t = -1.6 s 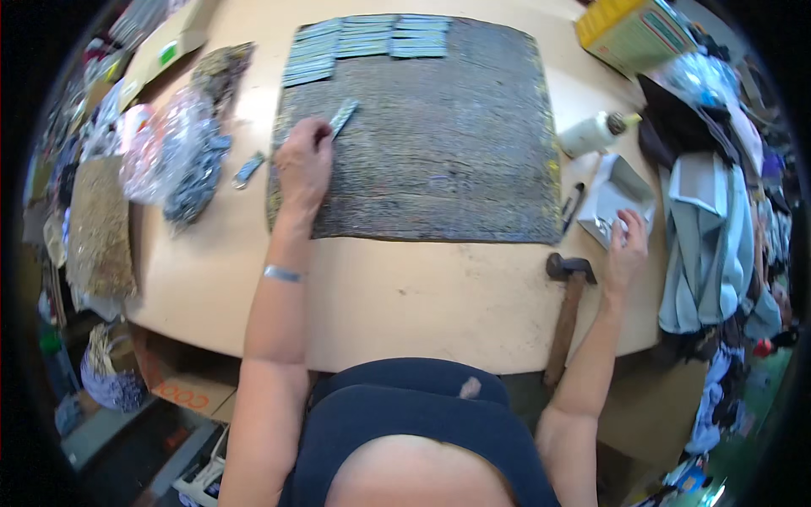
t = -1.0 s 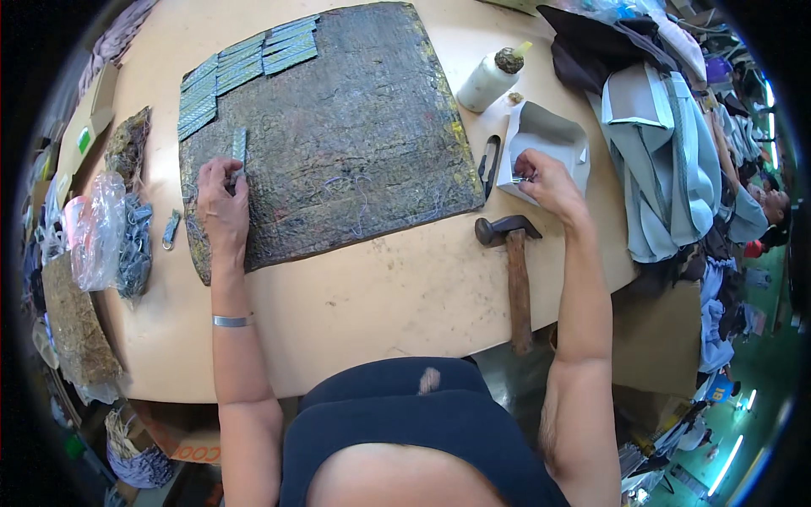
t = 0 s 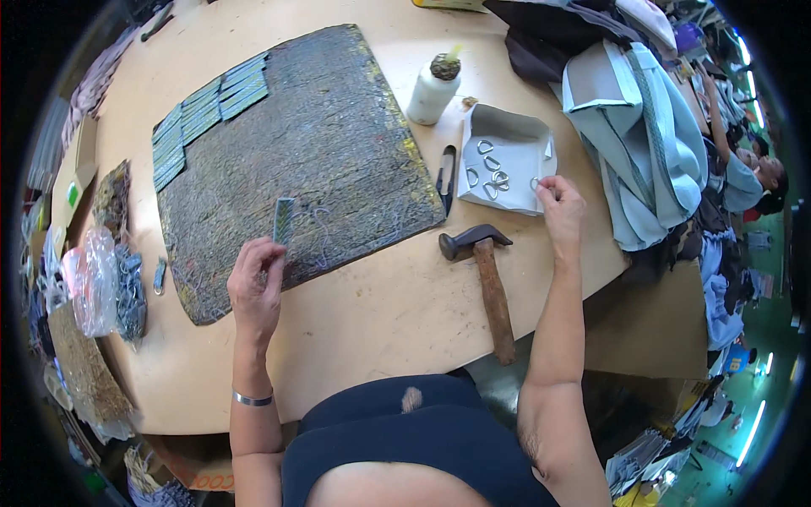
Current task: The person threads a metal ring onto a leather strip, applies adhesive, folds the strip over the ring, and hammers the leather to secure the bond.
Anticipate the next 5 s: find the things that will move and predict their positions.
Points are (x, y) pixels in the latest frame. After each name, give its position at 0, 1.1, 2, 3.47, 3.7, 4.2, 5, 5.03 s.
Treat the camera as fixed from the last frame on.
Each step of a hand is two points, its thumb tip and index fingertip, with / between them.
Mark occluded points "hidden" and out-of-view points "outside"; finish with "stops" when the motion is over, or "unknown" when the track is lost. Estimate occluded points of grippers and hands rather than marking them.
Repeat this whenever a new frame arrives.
blue patterned leather strip: (283, 223) (348, 260) (429, 251) (364, 290) (365, 292) (372, 297) stops
metal D-ring: (536, 185) (385, 255) (380, 287) (362, 290) (362, 290) (351, 296) (342, 296) (343, 296)
left hand: (279, 256)/(278, 249) (319, 276)/(328, 260) (372, 297)/(378, 279) (348, 271)/(352, 280) (354, 275)/(354, 279) (352, 306)/(352, 298) (356, 298)/(344, 284) (357, 300)/(346, 284)
right hand: (544, 191)/(546, 186) (396, 250)/(390, 245) (438, 258)/(426, 241) (369, 291)/(362, 285) (366, 294)/(361, 289) (364, 298)/(362, 292) (405, 286)/(395, 267) (406, 286)/(396, 266)

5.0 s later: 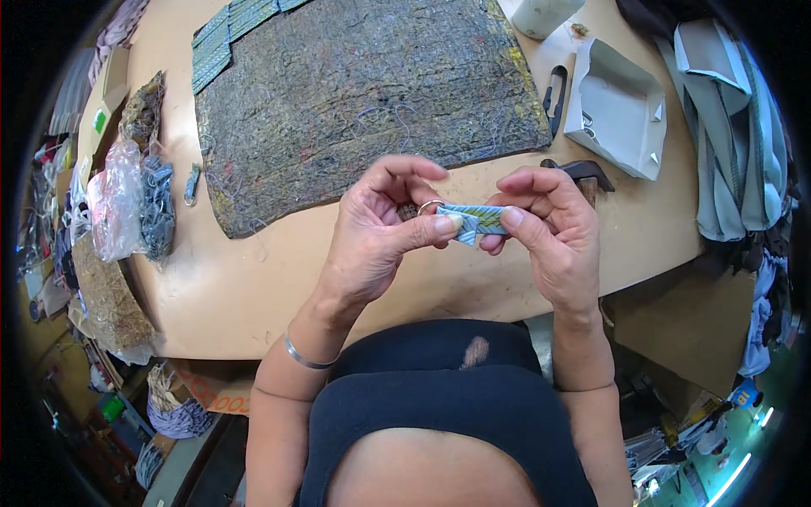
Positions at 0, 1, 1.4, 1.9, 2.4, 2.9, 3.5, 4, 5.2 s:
blue patterned leather strip: (473, 221) (480, 221) (481, 217) (486, 217) (481, 215) (481, 232) (476, 232) (469, 226) (501, 221)
metal D-ring: (430, 210) (436, 211) (437, 208) (441, 211) (434, 213) (438, 230) (439, 235) (431, 224) hidden
wooden-handled hammer: (587, 193) (587, 193) (587, 193) (587, 193) (587, 193) (587, 193) (587, 193) (587, 193) (584, 217)
left hand: (449, 218)/(435, 195) (461, 220)/(430, 178) (460, 214)/(415, 184) (465, 215)/(417, 195) (461, 217)/(449, 200) (470, 244)/(459, 220) (468, 246)/(460, 225) (460, 231)/(447, 215) (484, 225)/(479, 211)
right hand: (513, 210)/(501, 183) (519, 207)/(509, 182) (517, 206)/(510, 183) (482, 232)/(489, 174) (510, 202)/(480, 175) (507, 238)/(481, 217) (491, 235)/(488, 228) (485, 224)/(474, 222) (568, 231)/(595, 209)

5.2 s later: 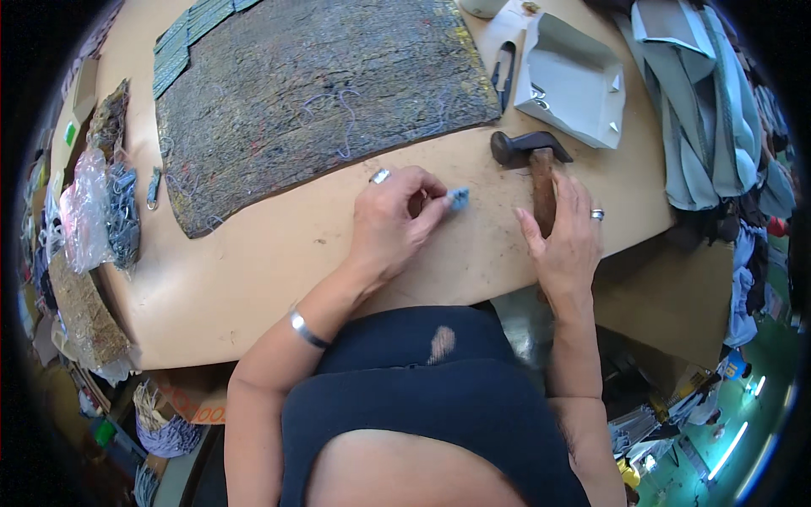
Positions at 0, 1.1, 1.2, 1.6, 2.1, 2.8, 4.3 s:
blue patterned leather strip: (456, 199) (456, 183) (458, 184) (448, 184) (448, 182) (463, 229) (89, 213)
metal D-ring: hidden (437, 188) (437, 189) (435, 188) (431, 186) (428, 225) hidden
wooden-handled hammer: (544, 190) (517, 222) (545, 237) (506, 221) (521, 210) (537, 203) (537, 203)
left hand: (439, 205)/(433, 191) (442, 199)/(438, 178) (441, 205)/(436, 181) (412, 187)/(413, 177) (432, 186)/(432, 164) (444, 238)/(445, 215) (89, 202)/(83, 192)
right hand: (529, 206)/(556, 181) (519, 238)/(522, 205) (527, 250)/(537, 221) (522, 247)/(514, 206) (520, 237)/(533, 188) (491, 219)/(469, 224) (475, 186)/(472, 181)

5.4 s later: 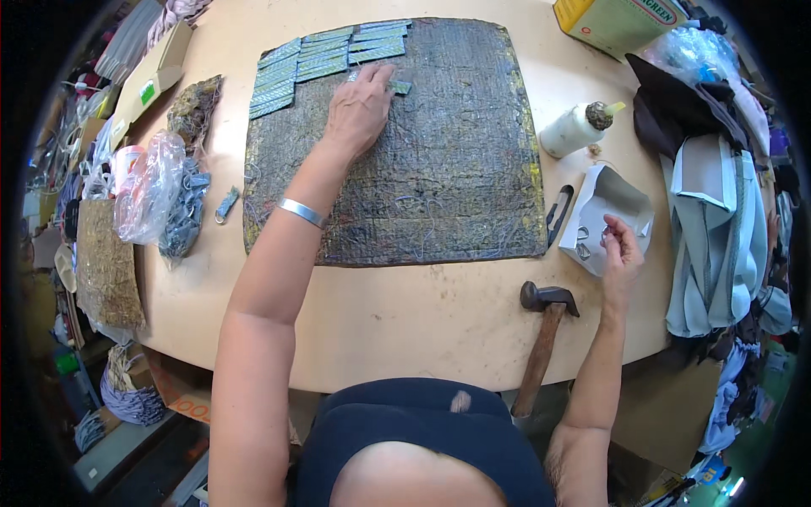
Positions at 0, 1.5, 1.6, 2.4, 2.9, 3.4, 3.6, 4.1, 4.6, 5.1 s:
blue patterned leather strip: (385, 85) (472, 292) (473, 292) (540, 312) (499, 314) (487, 312) (480, 315) (479, 309) (497, 312) (484, 313)
metal D-ring: (607, 237) (430, 317) (430, 317) (430, 317) (430, 312) (430, 308) (433, 308) (442, 308) (452, 307) hidden
left hand: (392, 90)/(391, 68) (457, 303)/(458, 280) (458, 302)/(458, 282) (390, 271)/(393, 263) (431, 318)/(433, 305) (423, 304)/(433, 292) (451, 311)/(463, 302) (462, 318)/(471, 309) (443, 303)/(447, 286) (462, 328)/(472, 319)
right hand: (608, 234)/(607, 220) (489, 290)/(505, 262) (488, 291)/(506, 262) (547, 301)/(550, 267) (506, 303)/(508, 277) (496, 301)/(498, 290) (489, 304)/(494, 298) (485, 302)/(491, 298) (507, 300)/(507, 286) (489, 304)/(492, 298)

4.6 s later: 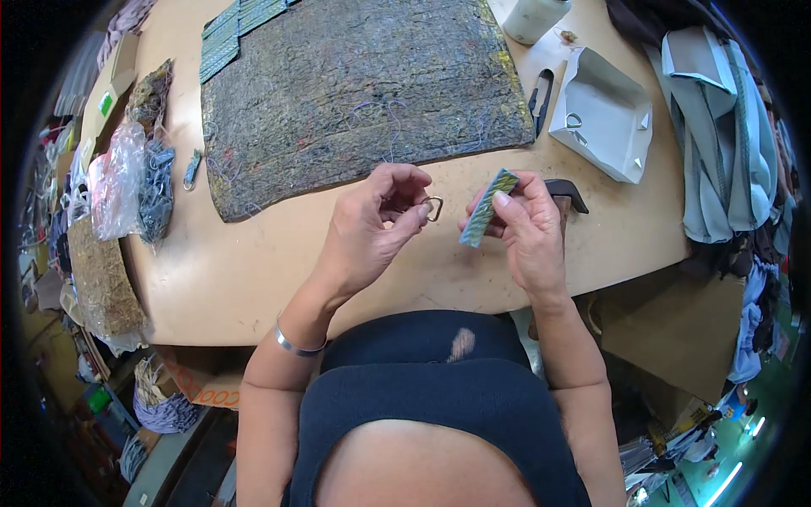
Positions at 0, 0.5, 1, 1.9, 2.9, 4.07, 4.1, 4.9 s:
blue patterned leather strip: (488, 208) (471, 210) (474, 199) (467, 212) (469, 206) (462, 239) (462, 240) (451, 228)
left hand: (423, 207)/(424, 187) (450, 233)/(459, 218) (449, 215)/(453, 209) (446, 223)/(453, 214) (452, 221)/(450, 214) (441, 244)/(434, 239) (447, 254)/(440, 249) (445, 225)/(442, 230)
right hand: (498, 194)/(495, 179) (476, 199)/(479, 195) (474, 204)/(482, 196) (473, 208)/(479, 201) (470, 212)/(482, 197) (468, 225)/(465, 208) (469, 226)/(464, 207) (464, 236)/(450, 223)

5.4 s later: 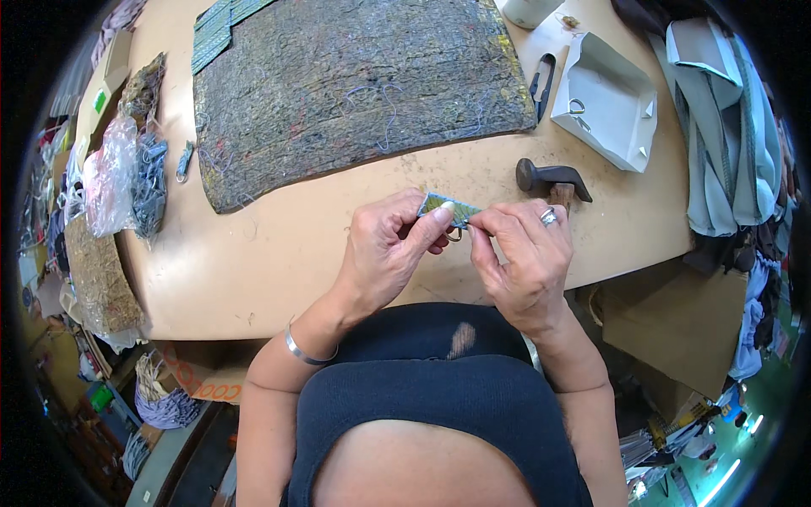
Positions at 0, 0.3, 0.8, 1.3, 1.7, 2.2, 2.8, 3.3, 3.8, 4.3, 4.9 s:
blue patterned leather strip: (456, 213) (449, 218) (460, 227) (465, 224) (434, 211) (460, 219) (480, 217) (469, 217) (475, 216) stops
metal D-ring: (454, 233) (450, 237) (445, 240) (453, 249) (418, 229) (419, 223) (420, 216) (424, 215) (428, 211) (421, 216) (433, 238)
left hand: (446, 213)/(448, 226) (449, 221)/(443, 229) (447, 217)/(441, 233) (462, 223)/(457, 234) (413, 203)/(421, 216) (447, 223)/(447, 228) (413, 212)/(417, 192) (414, 201)/(425, 195) (414, 196)/(424, 192) (406, 201)/(416, 200) (426, 228)/(432, 218)
right hand: (478, 231)/(483, 222) (476, 230)/(478, 223) (576, 178)/(571, 180) (478, 208)/(470, 178) (501, 288)/(502, 284) (471, 233)/(463, 201) (498, 222)/(482, 198) (478, 221)/(467, 201) (485, 218)/(473, 198) (482, 219)/(488, 161) (491, 216)/(517, 154)

